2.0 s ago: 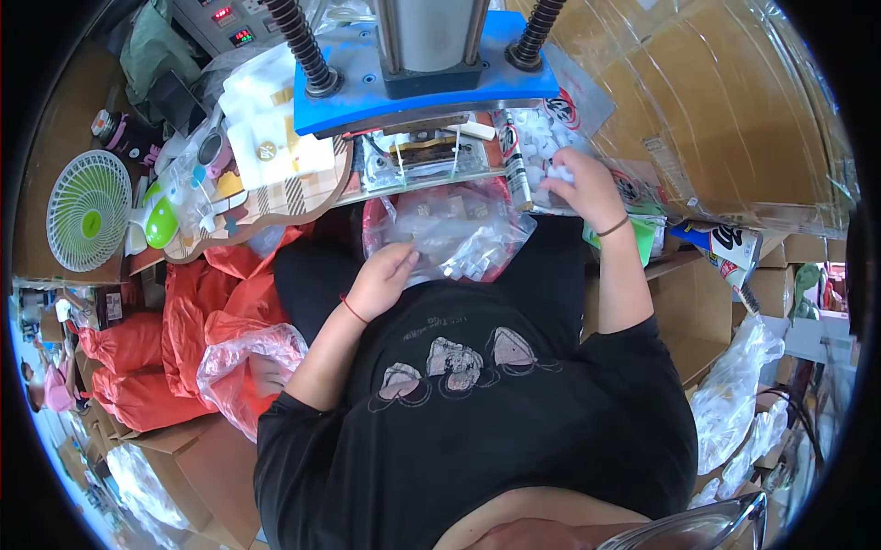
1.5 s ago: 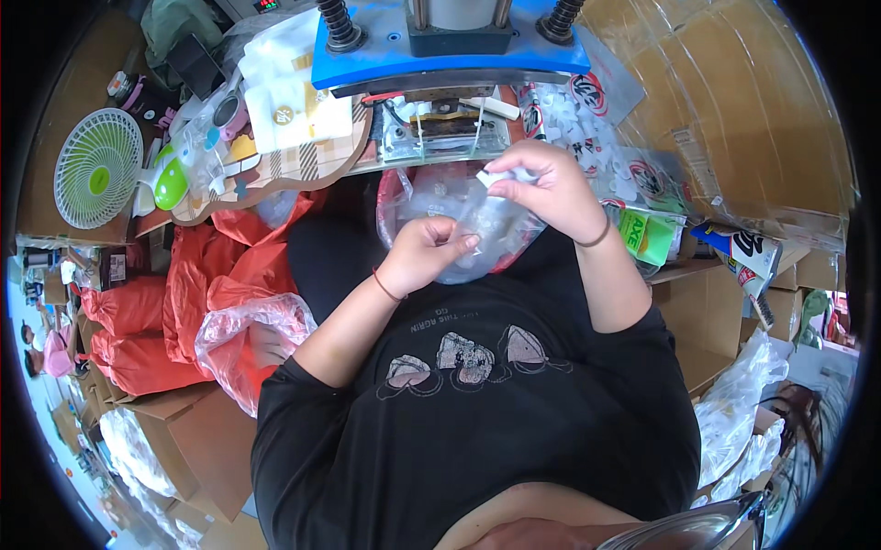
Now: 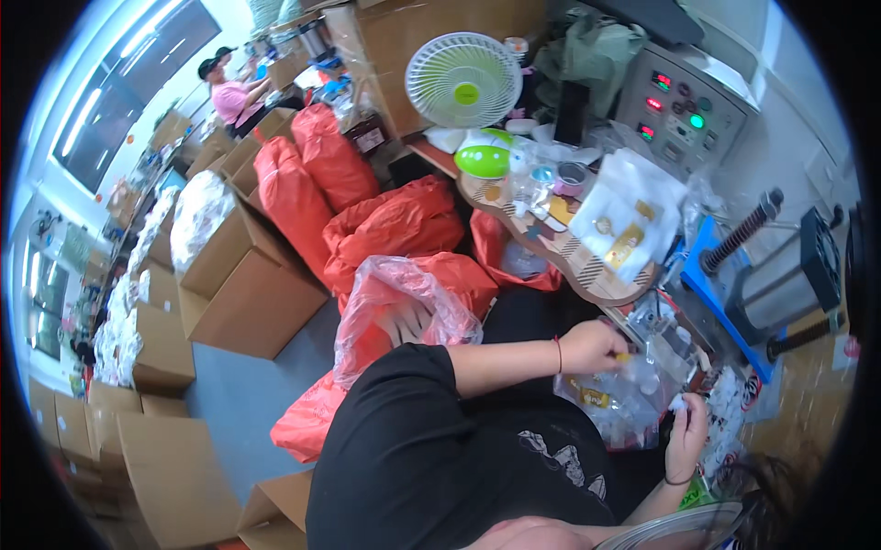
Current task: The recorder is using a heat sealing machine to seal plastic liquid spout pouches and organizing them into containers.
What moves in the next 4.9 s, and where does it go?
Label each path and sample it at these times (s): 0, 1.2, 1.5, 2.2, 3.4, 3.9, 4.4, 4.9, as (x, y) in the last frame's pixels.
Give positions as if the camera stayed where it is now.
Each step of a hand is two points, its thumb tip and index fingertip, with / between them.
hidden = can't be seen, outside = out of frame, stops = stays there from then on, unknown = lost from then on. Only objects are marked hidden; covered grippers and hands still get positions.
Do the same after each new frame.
clear spout pouch: hidden (610, 415) (608, 414) (605, 386) (642, 370) hidden hidden hidden
clear spout pouch: hidden hidden hidden hidden (604, 271) (651, 385) (636, 399) (647, 368)
white plastic spout: hidden hidden hidden hidden (718, 434) (683, 358) (685, 362) (684, 347)
left hand: (618, 363)/(614, 356) (607, 396)/(602, 402) (610, 401)/(609, 410) (601, 390)/(609, 390) (597, 289)/(614, 269) (621, 385)/(616, 387) (636, 401)/(641, 401) (623, 264)/(619, 234)
right hand: (683, 406)/(684, 397) (651, 407)/(653, 404) (639, 403)/(643, 399) (661, 410)/(679, 400) (704, 422)/(710, 422) (674, 370)/(682, 368) (728, 398)/(721, 403) (698, 416)/(688, 416)

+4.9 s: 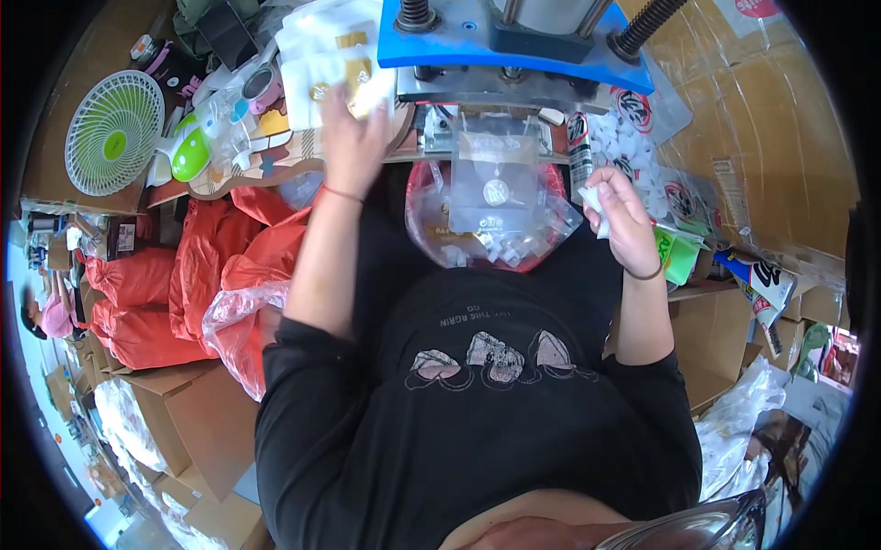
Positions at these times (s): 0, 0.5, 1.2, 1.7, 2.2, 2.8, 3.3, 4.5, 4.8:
clear spout pouch: (496, 176) (496, 176) hidden hidden (612, 284) (541, 279) (509, 216) hidden hidden
clear spout pouch: (344, 91) (480, 179) (501, 179) (497, 183) (504, 180) hidden hidden hidden hidden
clear spout pouch: hidden hidden hidden hidden (340, 92) (339, 97) (364, 125) (496, 172) (498, 183)
white plastic spout: (513, 127) (500, 113) hidden hidden (654, 231) (575, 196) hidden hidden hidden
white plastic spout: (593, 199) (524, 196) (500, 109) (502, 117) (505, 125) hidden hidden hidden hidden
left hand: (379, 102)/(348, 81) (427, 189)/(429, 192) (493, 177)/(499, 168) (481, 168)/(485, 162) (485, 196)/(489, 188) (380, 131)/(365, 94) (377, 155)/(377, 140) (495, 165)/(502, 156) (405, 115)/(373, 98)
right hand: (603, 184)/(591, 189) (536, 192)/(533, 180) (594, 178)/(592, 169) (515, 222)/(531, 211) (619, 309)/(609, 281) (570, 308)/(556, 267) (525, 242)/(526, 216) (614, 174)/(618, 154) (614, 180)/(617, 164)

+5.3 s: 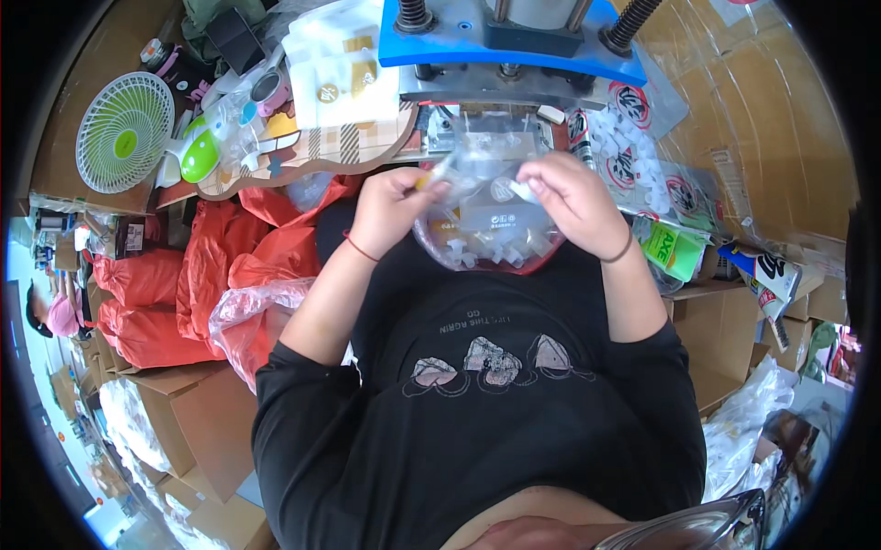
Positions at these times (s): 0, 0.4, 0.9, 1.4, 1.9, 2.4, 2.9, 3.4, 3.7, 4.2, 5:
clear spout pouch: (475, 172) (528, 234) (501, 177) (501, 177) hidden hidden hidden hidden hidden hidden hidden
clear spout pouch: hidden hidden (348, 89) (427, 157) (525, 233) (500, 177) (500, 177) hidden hidden hidden hidden
clear spout pouch: hidden hidden hidden hidden hidden (344, 88) (435, 158) (531, 234) (505, 186) (496, 174) hidden
clear spout pouch: hidden hidden hidden hidden hidden hidden hidden hidden (347, 87) (365, 130) (527, 236)
white plastic spout: (523, 188) (549, 181) hidden hidden hidden hidden hidden hidden hidden hidden hidden
white plastic spout: hidden hidden hidden (560, 173) (543, 182) hidden hidden hidden hidden hidden hidden
white plastic spout: hidden hidden hidden hidden hidden hidden hidden (552, 185) (507, 119) hidden hidden
white plastic spout: hidden hidden hidden hidden hidden hidden hidden hidden hidden (585, 193) (544, 173)
left hand: (438, 190)/(436, 188) (515, 234)/(521, 235) (468, 150)/(457, 135) (403, 175)/(401, 176) (519, 230)/(526, 232) (442, 133)/(427, 118) (404, 179)/(404, 173) (513, 233)/(518, 235) (506, 192)/(512, 189) (385, 155)/(380, 123) (518, 236)/(523, 239)
right hand: (538, 179)/(533, 173) (549, 169)/(540, 162) (601, 169)/(600, 146) (565, 172)/(566, 165) (544, 178)/(531, 164) (602, 170)/(597, 152) (596, 179)/(592, 166) (551, 179)/(549, 174) (607, 161)/(605, 146) (586, 184)/(588, 186) (550, 176)/(541, 168)

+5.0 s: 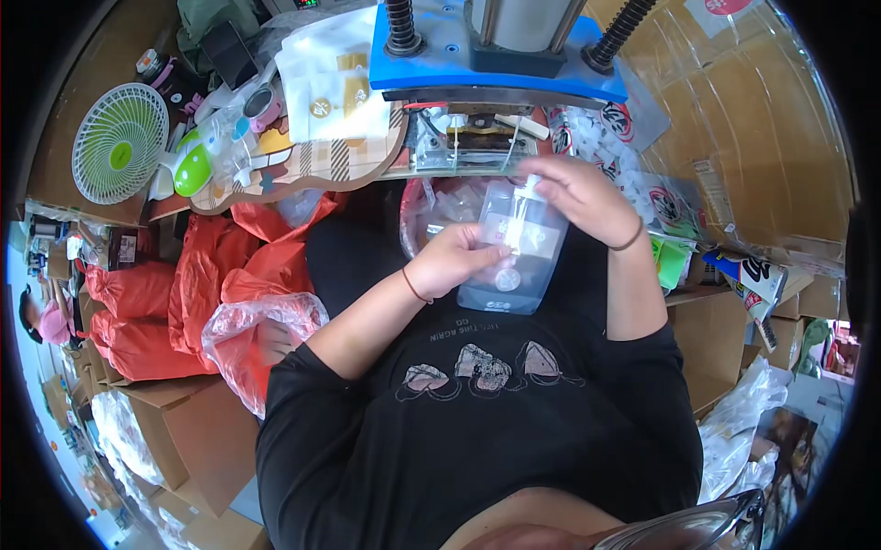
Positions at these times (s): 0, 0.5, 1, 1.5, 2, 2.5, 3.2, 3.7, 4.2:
clear spout pouch: (515, 250) (485, 191) (485, 191) hidden hidden hidden hidden hidden hidden
clear spout pouch: (337, 102) (348, 103) (382, 161) (508, 215) (517, 247) (480, 195) hidden hidden hidden
clear spout pouch: hidden hidden hidden hidden (341, 104) (345, 106) (498, 207) (505, 235) (481, 194)
white plastic spout: hidden hidden hidden (553, 199) (537, 196) (524, 176) (506, 150) hidden hidden
left hand: (506, 250)/(510, 253) (407, 128)/(389, 113) (380, 186)/(381, 170) (481, 241)/(476, 248) (507, 253)/(515, 253) (402, 134)/(382, 118) (466, 228)/(464, 232) (503, 236)/(510, 232) (372, 119)/(339, 93)
right hand: (536, 192)/(528, 184) (590, 182)/(589, 158) (587, 169)/(579, 153) (541, 201)/(546, 194) (558, 179)/(555, 169) (591, 174)/(594, 158) (525, 181)/(526, 175) (590, 170)/(591, 152) (598, 196)/(600, 179)

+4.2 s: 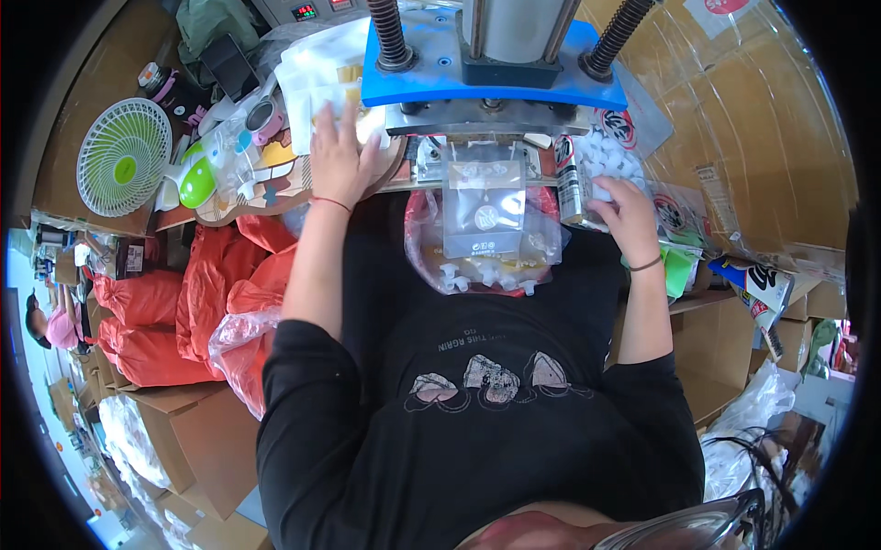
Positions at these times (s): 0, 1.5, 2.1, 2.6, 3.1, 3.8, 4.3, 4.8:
clear spout pouch: (339, 118) (482, 207) (482, 207) hidden hidden hidden hidden hidden
clear spout pouch: hidden (340, 117) (484, 214) (520, 259) (489, 206) (471, 265) (310, 210) (294, 220)
white plastic spout: hidden hidden (528, 220) (534, 204) (513, 210) (490, 216) hidden hidden
left hand: (372, 131)/(338, 105) (371, 139)/(350, 121) (452, 229)/(450, 232) (514, 260)/(523, 257) (481, 211)/(487, 208) (452, 276)/(455, 268) (311, 228)/(309, 219) (221, 187)/(198, 194)
right hand: (601, 203)/(602, 186) (594, 191)/(596, 169) (527, 207)/(532, 201) (548, 195)/(549, 177) (578, 230)/(591, 206) (609, 205)/(604, 199) (611, 200)/(606, 192) (604, 196)/(598, 191)

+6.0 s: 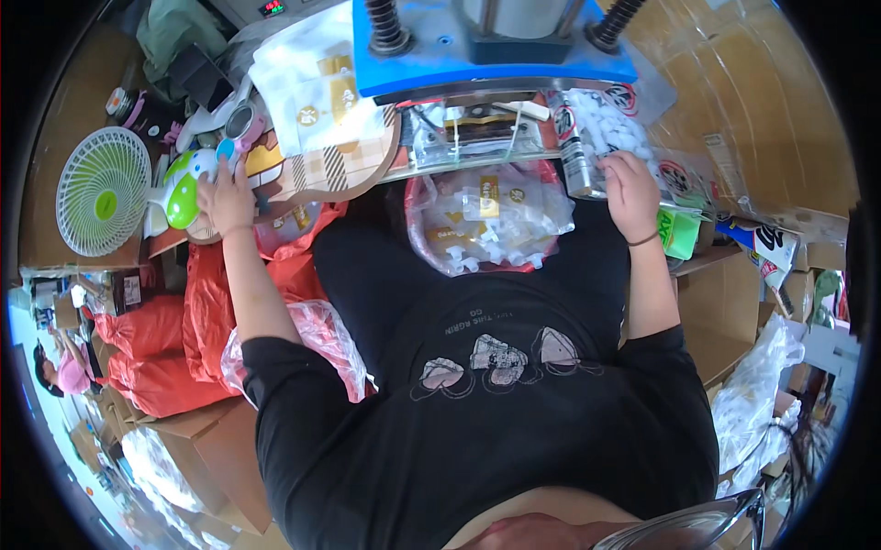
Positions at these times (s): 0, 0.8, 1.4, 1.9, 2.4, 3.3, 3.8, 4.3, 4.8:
clear spout pouch: (325, 110) (371, 159) (519, 216) (531, 241) (495, 176) (491, 149) hidden hidden hidden
clear spout pouch: hidden hidden hidden hidden (325, 106) (508, 202) (513, 217) (537, 236) (490, 181)
white plastic spout: hidden (617, 186) (575, 179) (554, 199) (485, 115) (489, 124) hidden hidden hidden
white plastic spout: hidden hidden hidden hidden hidden (515, 152) (512, 151) (544, 177) (476, 113)
left hand: (243, 172)/(227, 162) (389, 189)/(384, 179) (494, 229)/(490, 234) (525, 243)/(528, 247) (492, 166)/(499, 159) (473, 218)/(468, 219) (516, 221)/(524, 214) (533, 251)/(541, 236) (487, 177)/(496, 164)
right hand: (613, 171)/(607, 167) (622, 191)/(619, 177) (564, 183)/(559, 159) (548, 182)/(538, 168) (597, 177)/(591, 154) (511, 159)/(514, 155) (597, 147)/(598, 133) (551, 165)/(539, 157) (590, 187)/(592, 166)

